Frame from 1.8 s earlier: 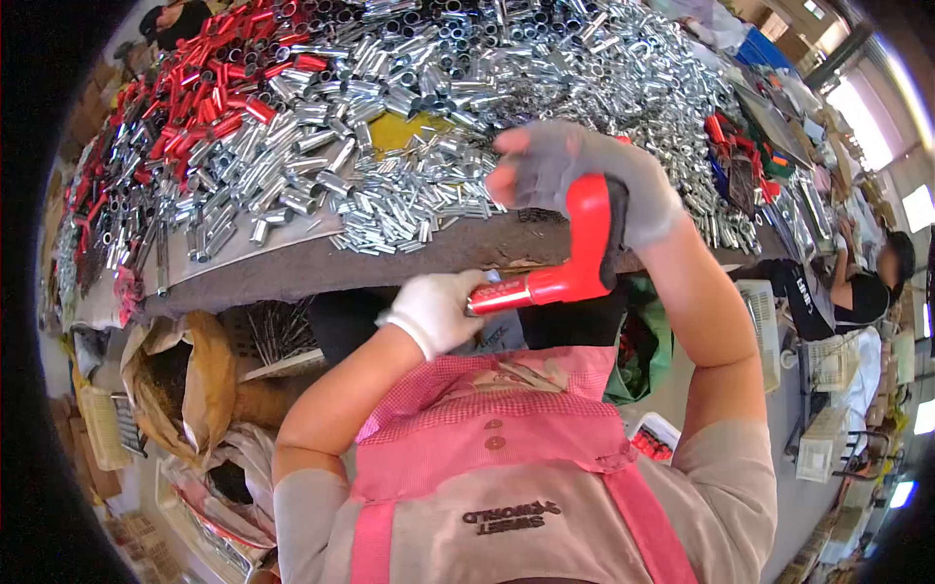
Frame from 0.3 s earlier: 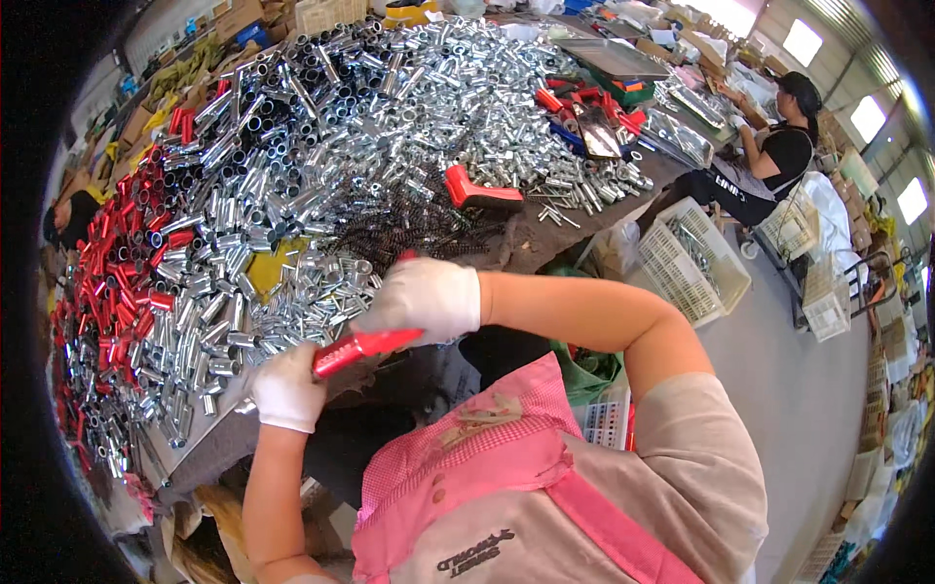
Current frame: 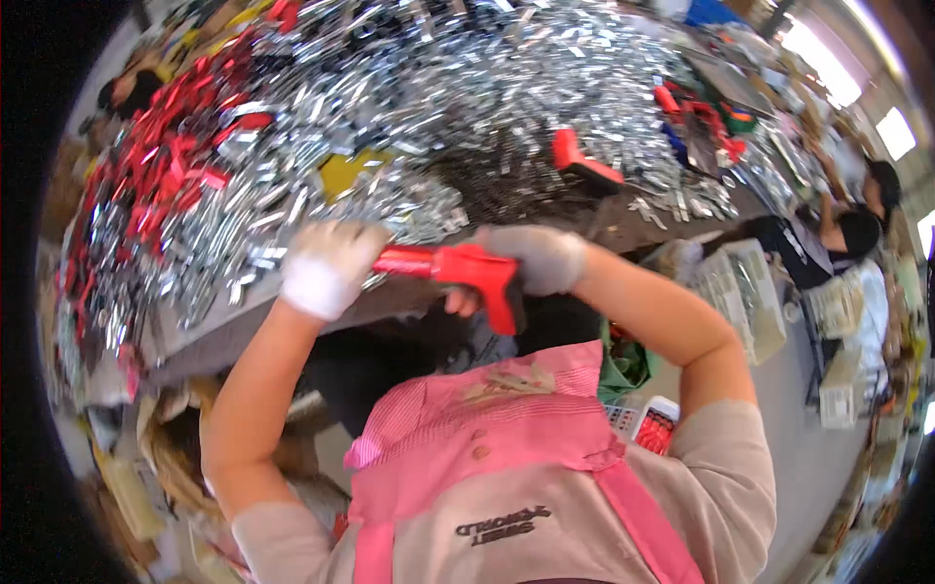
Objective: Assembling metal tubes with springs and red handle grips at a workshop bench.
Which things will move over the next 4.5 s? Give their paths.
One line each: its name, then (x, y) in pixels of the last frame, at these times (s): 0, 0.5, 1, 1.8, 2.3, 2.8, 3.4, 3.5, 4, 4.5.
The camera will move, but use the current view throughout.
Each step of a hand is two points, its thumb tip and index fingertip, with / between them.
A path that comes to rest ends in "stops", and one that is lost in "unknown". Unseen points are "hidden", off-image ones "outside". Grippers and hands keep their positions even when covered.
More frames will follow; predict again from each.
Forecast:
red pistol-style handle grip: (485, 277) (449, 191) (414, 106) (509, 110) (477, 118) (496, 95) (467, 53) (437, 46) (432, 89) (432, 89)
red metal sleeve: (405, 261) (408, 254) (395, 212) (440, 189) (433, 184) (435, 179) (432, 183) (422, 156) (269, 161) (248, 211)
slotted steel tube: hidden hidden hidden hidden hidden (394, 276) (384, 266) (375, 258) (336, 179) (311, 209)
short steel nozzle: hidden hidden hidden hidden hidden hidden (365, 310) (370, 287) (393, 204) (362, 210)
left hand: (366, 251)/(374, 244) (383, 264)/(381, 254) (412, 250)/(391, 254) (447, 235)/(432, 231) (428, 224)/(413, 215) (437, 215)/(418, 220) (434, 213)/(418, 225) (436, 198)/(416, 199) (287, 154)/(300, 159) (262, 199)/(275, 197)
right hand: (465, 259)/(444, 280) (449, 270)/(462, 246) (425, 173)/(450, 98) (450, 125)/(441, 120) (444, 117)/(447, 128) (453, 95)/(425, 98) (467, 80)/(448, 98) (460, 65)/(447, 83) (392, 146)/(398, 132) (339, 220)/(335, 186)

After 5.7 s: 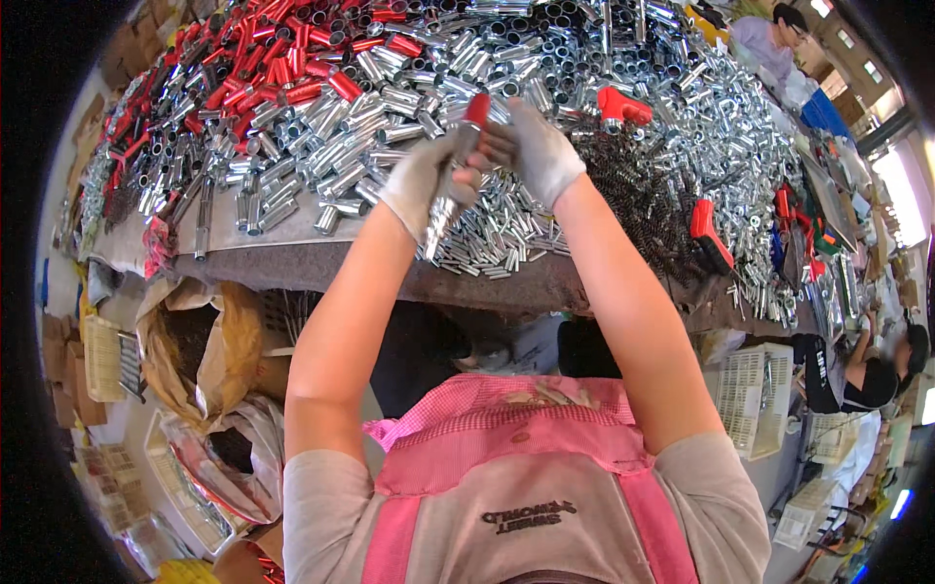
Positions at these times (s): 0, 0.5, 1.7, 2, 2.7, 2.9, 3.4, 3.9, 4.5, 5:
red metal sleeve: (476, 111) (484, 133) (471, 158) (538, 145) (485, 147) stops
slotted steel tube: (456, 172) (467, 187) (444, 148) (439, 139) (460, 141) (473, 125) (490, 160) (514, 158) (529, 133) (529, 133)
short steel nozzle: (432, 245) (434, 274) hidden hidden (368, 213) (345, 245) stops
steel piston rod: hidden hidden hidden hidden hidden hidden hidden (477, 217) (530, 244) (546, 270)
left hand: (458, 134)/(478, 141) (469, 152)/(492, 174) (446, 153)/(444, 150) (403, 152)/(405, 145) (417, 171)/(421, 186) (420, 161)/(411, 150) (440, 155)/(483, 163) (470, 206)/(491, 220) (506, 276)/(503, 266) (527, 295)/(537, 295)
right hand: (515, 106)/(502, 106) (480, 85)/(472, 103) (461, 188)/(475, 167) (539, 155)/(545, 148) (501, 91)/(495, 108) (522, 83)/(511, 97) (522, 101)/(502, 116) (535, 105)/(519, 111) (597, 174)/(586, 170) (590, 244)/(574, 230)

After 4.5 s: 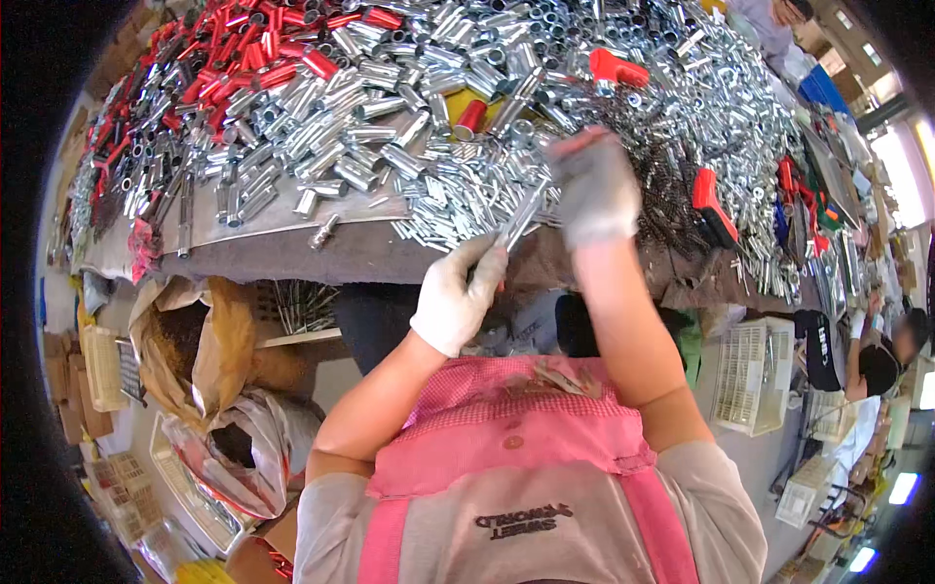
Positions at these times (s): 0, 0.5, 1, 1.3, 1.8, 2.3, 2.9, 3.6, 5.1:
steel piston rod: (522, 219) (540, 246) (563, 264) (537, 314) (566, 265) (463, 230) (380, 196) hidden hidden
left hand: (497, 254)/(494, 243) (520, 274)/(531, 274) (553, 293)/(557, 274) (558, 275)/(568, 264) (571, 221)/(562, 202) (463, 187)/(454, 171) (377, 150)/(370, 143) (333, 300)/(328, 290) (290, 340)/(291, 338)
right hand: (592, 142)/(579, 138) (586, 217)/(568, 203) (592, 235)/(591, 206) (565, 274)/(558, 267) (578, 333)/(601, 277) (824, 246)/(823, 253) (846, 230)/(855, 233) (588, 275)/(588, 270) (548, 272)/(555, 260)

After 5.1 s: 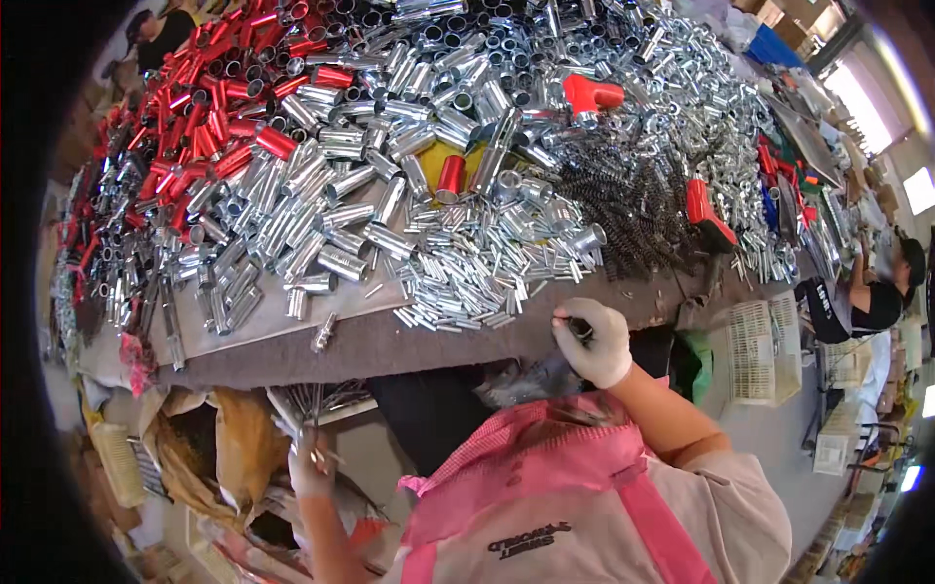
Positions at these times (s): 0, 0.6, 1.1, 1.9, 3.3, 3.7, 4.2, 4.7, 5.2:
steel piston rod: (310, 431) (462, 242) (450, 244) (493, 334) (404, 311) (408, 306) (439, 310) (529, 393) (522, 415)
slotted steel tube: hidden hidden hidden hidden hidden (431, 16) (500, 94) (561, 361) (547, 379)
left hand: (307, 435)/(306, 430) (495, 285)/(489, 284) (421, 246)/(433, 239) (489, 325)/(511, 310) (410, 331)/(389, 312) (412, 332)/(392, 313) (419, 319)/(431, 309) (516, 364)/(540, 357) (531, 392)/(552, 376)
right hand: (558, 326)/(562, 313) (500, 257)/(499, 229) (603, 322)/(596, 282) (599, 343)/(610, 301) (431, 23)/outside (426, 36)/(445, 7) (545, 98)/(538, 80) (580, 316)/(574, 328) (546, 320)/(526, 346)

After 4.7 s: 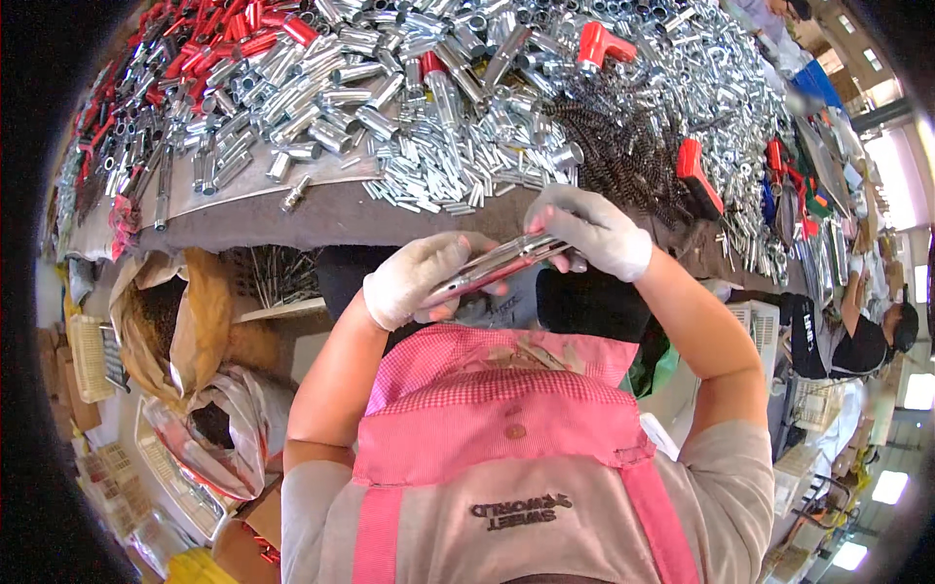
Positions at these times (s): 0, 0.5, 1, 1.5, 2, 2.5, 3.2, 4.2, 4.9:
steel piston rod: (475, 280) (464, 307) (427, 289) (401, 299) (377, 309) hidden hidden hidden hidden
slotted steel tube: (514, 255) (498, 275) (446, 230) (460, 232) (361, 239) (373, 242) (488, 259) hidden hidden
red metal sleeve: hidden hidden hidden hidden (295, 31) (421, 60) (569, 225) (512, 254) (526, 246)
left hand: (465, 238)/(496, 252) (477, 280)/(505, 278) (420, 247)/(447, 239) (449, 261)/(450, 230) (361, 256)/(383, 247) (375, 267)/(366, 255) (484, 294)/(467, 261) (526, 287)/(517, 267) (540, 285)/(524, 258)
right hand: (542, 213)/(536, 230) (508, 210)/(485, 239) (522, 193)/(512, 185) (477, 252)/(481, 244) (301, 32)/(317, 12) (435, 64)/(429, 41) (575, 241)/(561, 204) (643, 176)/(645, 161) (641, 202)/(627, 190)

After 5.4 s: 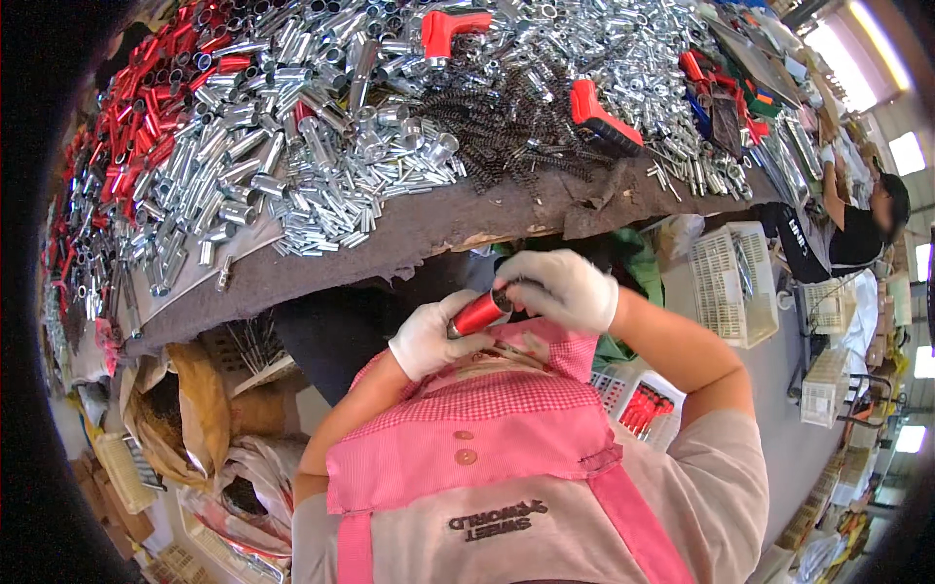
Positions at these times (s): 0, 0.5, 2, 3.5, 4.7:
red pistol-style handle grip: (599, 117) (600, 182) (522, 355) (479, 353) hidden
slotted steel tube: hidden hidden hidden (233, 255) (450, 252)
red metal sleeve: (479, 312) (427, 314) (464, 382) (389, 310) hidden
dark coil spring: (511, 291) (468, 277) hidden hidden hidden
left hand: (493, 343)/(490, 295) (437, 333)/(426, 311) (464, 413)/(465, 399) (259, 263)/(273, 273) (442, 276)/(451, 252)
right hand: (520, 294)/(503, 287) (589, 204)/(576, 182) (532, 356)/(493, 347) (477, 331)/(414, 344) (498, 218)/(475, 192)

